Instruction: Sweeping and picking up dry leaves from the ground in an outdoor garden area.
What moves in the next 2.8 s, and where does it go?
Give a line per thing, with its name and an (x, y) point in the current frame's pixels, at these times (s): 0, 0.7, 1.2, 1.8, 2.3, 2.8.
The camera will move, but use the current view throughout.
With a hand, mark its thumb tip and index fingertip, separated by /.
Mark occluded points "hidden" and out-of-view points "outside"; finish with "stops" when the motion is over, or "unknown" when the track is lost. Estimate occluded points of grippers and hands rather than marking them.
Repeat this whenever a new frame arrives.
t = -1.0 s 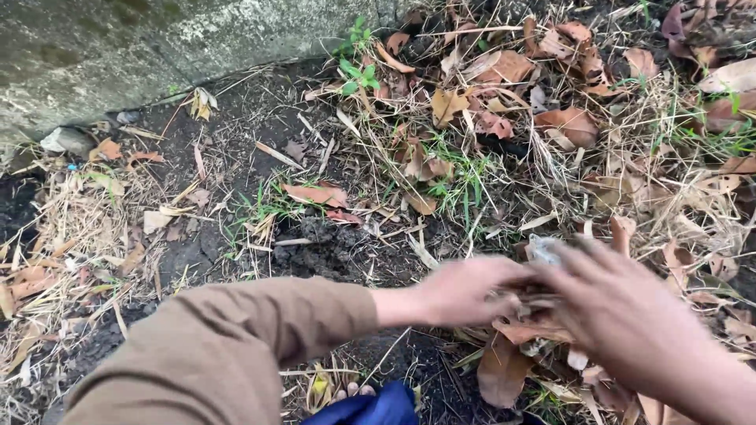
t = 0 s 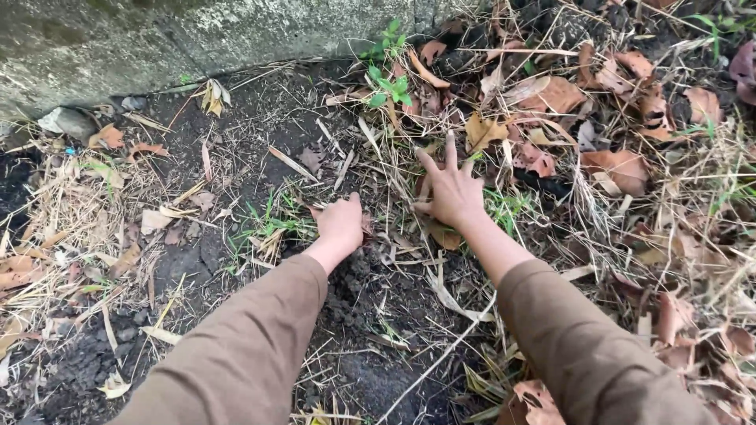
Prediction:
orange-brown dry leaves: (337, 217) (404, 215) (574, 335) (581, 327) hidden hidden
bunch of dry leaves and grass stalks: (439, 210) (458, 210) (616, 342) (680, 366) (621, 298) (621, 298)
long pinkish-brown dry leaf: (419, 106) (419, 106) (419, 106) (419, 106) (440, 116) (427, 109)
small reddish dry leaf: (534, 159) (534, 159) (534, 159) (534, 159) (534, 159) (522, 131)
left hand: (353, 222)/(350, 206) (396, 216)/(403, 196) (594, 317)/(579, 258) (557, 272)/(565, 273) (477, 170)/(460, 117) (425, 143)/(426, 113)
right hand: (420, 210)/(420, 149) (471, 214)/(464, 211) (627, 330)/(587, 295) (620, 398)/(623, 333) (554, 199)/(562, 174) (509, 167)/(506, 147)

